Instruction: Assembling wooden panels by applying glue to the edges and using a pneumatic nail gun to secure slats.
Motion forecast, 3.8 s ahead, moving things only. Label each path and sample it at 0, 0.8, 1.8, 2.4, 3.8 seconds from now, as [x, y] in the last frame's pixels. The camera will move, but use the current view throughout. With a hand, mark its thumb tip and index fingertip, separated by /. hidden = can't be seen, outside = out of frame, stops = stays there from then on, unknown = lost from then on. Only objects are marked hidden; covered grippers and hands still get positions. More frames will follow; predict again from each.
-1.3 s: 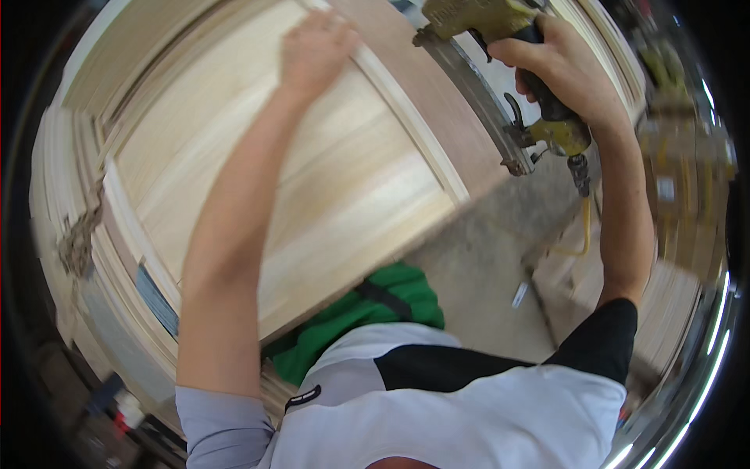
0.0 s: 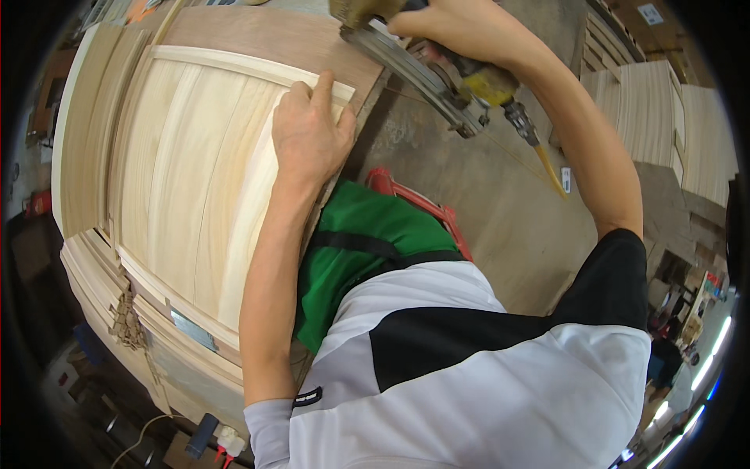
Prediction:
yellow-green pneumatic nail gun: [422, 47] [377, 76] outside [164, 29] [207, 31]
left hand: [347, 105]/[327, 74] [353, 108]/[336, 90] [360, 108]/[340, 79] [358, 104]/[345, 93] [356, 107]/[341, 94]
right hand: [400, 17]/[407, 18] [401, 92]/[424, 72] outside [150, 27]/[165, 17] [223, 21]/[246, 9]

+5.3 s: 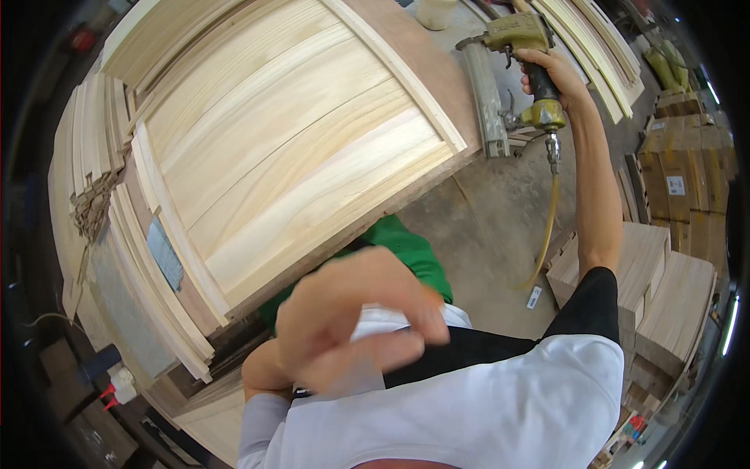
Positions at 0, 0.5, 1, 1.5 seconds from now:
yellow-green pneumatic nail gun: [516, 70] [502, 69] stops
left hand: [421, 316]/[427, 295] [353, 445]/[364, 423] [231, 272]/[210, 260] [223, 285]/[200, 276]
right hand: [521, 53]/[522, 61] [517, 68]/[528, 62] [440, 111]/[448, 92] [436, 108]/[450, 94]

